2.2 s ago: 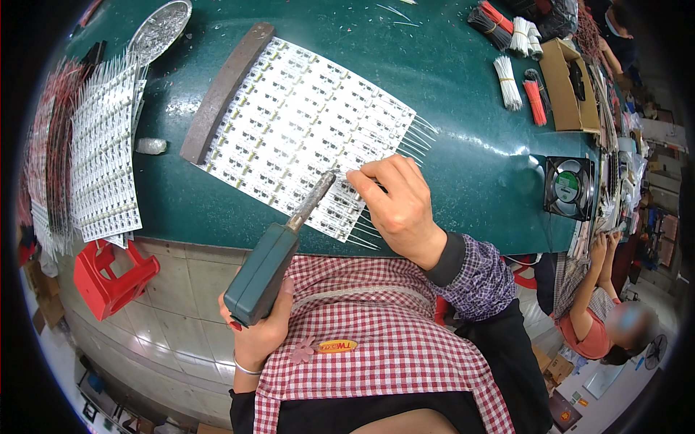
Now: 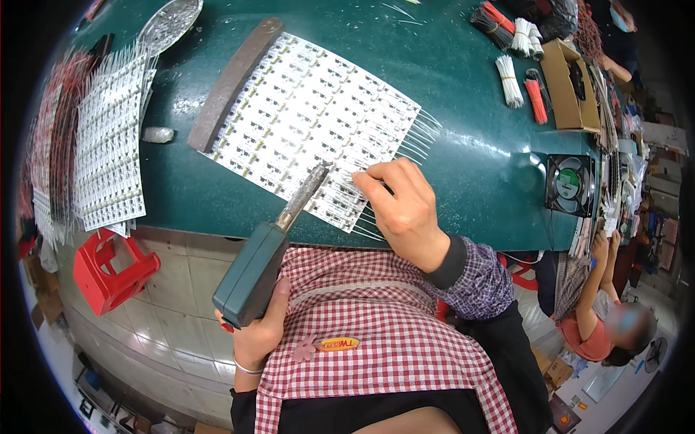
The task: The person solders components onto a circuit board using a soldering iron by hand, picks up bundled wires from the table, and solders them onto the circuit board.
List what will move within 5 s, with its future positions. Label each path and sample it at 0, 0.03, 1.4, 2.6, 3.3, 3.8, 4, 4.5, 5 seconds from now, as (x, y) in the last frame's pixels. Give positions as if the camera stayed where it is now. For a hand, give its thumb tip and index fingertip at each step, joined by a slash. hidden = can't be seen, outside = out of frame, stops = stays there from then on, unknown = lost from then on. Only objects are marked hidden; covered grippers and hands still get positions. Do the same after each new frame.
dark green soldering gun: (257, 263) (257, 263) (256, 266) (260, 148) (278, 142) (267, 148) (267, 150) (260, 162) (276, 148)
bunch of short white wires: (352, 175) (354, 176) (345, 176) (365, 85) stops
left hand: (285, 285)/(276, 277) (285, 285)/(276, 277) (283, 288)/(273, 279) (282, 185)/(259, 147) (298, 170)/(286, 159) (291, 173)/(275, 158) (289, 175)/(273, 161) (276, 194)/(260, 160) (296, 177)/(283, 158)
right hand: (376, 192)/(362, 177) (377, 194)/(363, 178) (369, 193)/(354, 178) (384, 102)/(374, 86) (386, 104)/(375, 85) (386, 104)/(374, 84) (388, 103)/(377, 83) (384, 107)/(379, 89) (382, 104)/(377, 88)

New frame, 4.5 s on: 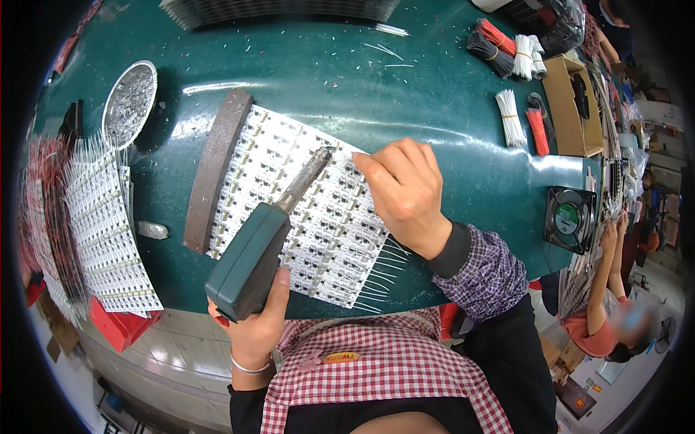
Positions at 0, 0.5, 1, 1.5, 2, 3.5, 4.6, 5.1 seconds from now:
dark green soldering gun: (255, 248) (268, 239) (260, 240) (126, 248) (253, 247) (252, 257) (252, 264) (260, 264)
bunch of short white wires: (352, 155) (349, 152) (349, 152) (353, 154) (350, 157) (353, 166) (350, 169) (345, 173)
left hand: (276, 276)/(255, 250) (292, 265)/(276, 250) (286, 266)/(272, 257) (168, 255)/(147, 236) (277, 273)/(258, 250) (274, 281)/(253, 258) (281, 282)/(264, 270) (278, 285)/(261, 267)
right hand: (371, 177)/(364, 160) (369, 171)/(362, 157) (369, 170)/(362, 156) (372, 174)/(364, 159) (372, 173)/(361, 161) (374, 188)/(367, 172) (371, 187)/(365, 173) (367, 188)/(361, 178)

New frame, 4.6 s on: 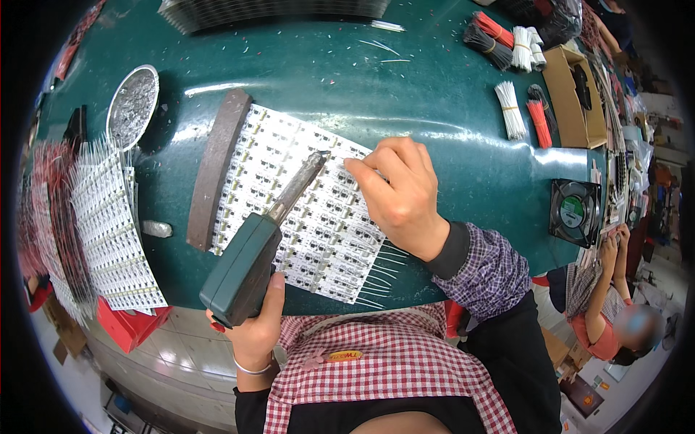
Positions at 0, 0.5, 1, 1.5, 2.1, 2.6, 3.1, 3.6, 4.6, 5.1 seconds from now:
dark green soldering gun: (248, 257) (257, 257) (258, 254) (248, 263) (259, 261) (247, 269) (251, 272) (259, 266) (241, 276) (255, 270)
bunch of short white wires: (343, 162) (339, 165) (340, 164) (341, 170) (339, 172) (341, 171) (334, 176) stops
left hand: (276, 275)/(260, 263) (275, 279)/(257, 261) (282, 277)/(267, 268) (275, 281)/(259, 269) (284, 285)/(271, 279) (274, 287)/(258, 275) (275, 289)/(260, 278) (284, 291)/(269, 281) (262, 295)/(245, 283) (279, 292)/(264, 284)
right hand: (365, 179)/(358, 165) (361, 180)/(354, 170) (361, 180)/(355, 169) (361, 186)/(355, 172) (360, 183)/(353, 175) (362, 186)/(356, 175) (356, 189)/(348, 180) stops

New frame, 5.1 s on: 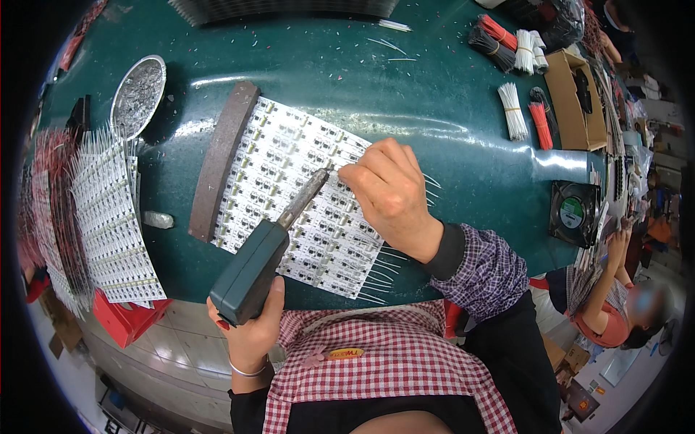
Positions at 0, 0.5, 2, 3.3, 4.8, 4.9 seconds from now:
dark green soldering gun: (256, 261) (62, 349) (177, 214) (219, 244) (252, 266) (234, 267)
small bundle of short white wires: (394, 25) (394, 25) (393, 29) (390, 46) stops
left hand: (280, 284)/(265, 275) (103, 328)/(80, 314) (211, 237)/(183, 218) (255, 275)/(222, 237) (275, 285)/(259, 275) (263, 286)/(241, 264)
right hand: (359, 182)/(351, 174) (350, 177)/(346, 174) (396, 34)/(402, 31) (365, 176)/(359, 168) (370, 196)/(360, 178) (357, 201)/(346, 182)

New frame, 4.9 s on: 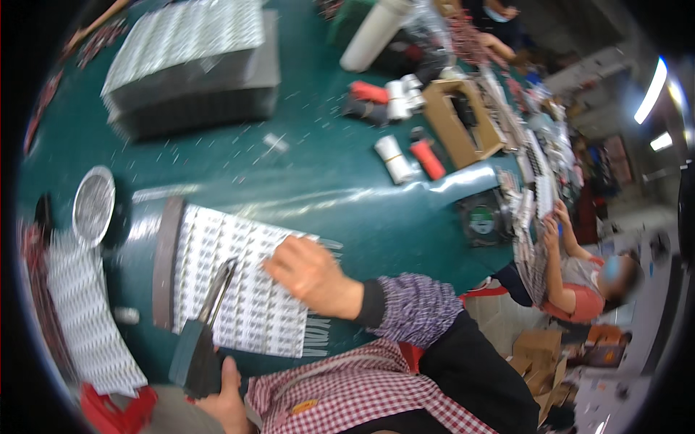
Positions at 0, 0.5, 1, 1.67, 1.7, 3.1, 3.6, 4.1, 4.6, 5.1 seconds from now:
dark green soldering gun: (199, 347) (174, 329) (200, 346) (228, 347) (229, 347) (227, 355) (223, 358) (218, 366) (227, 363) (229, 361)
left hand: (227, 360)/(204, 344) (202, 360)/(201, 345) (239, 363)/(209, 344) (254, 364)/(239, 354) (254, 363)/(240, 354) (252, 369)/(240, 363) (248, 374)/(233, 364) (247, 381)/(224, 362) (253, 377)/(236, 366) (251, 374)/(241, 370)
right hand: (282, 277)/(269, 263) (279, 279)/(275, 270) (284, 272)/(272, 268) (287, 271)/(272, 266) (287, 271)/(272, 266) (280, 276)/(267, 272) (282, 278)/(268, 272) (283, 284)/(268, 275) stops

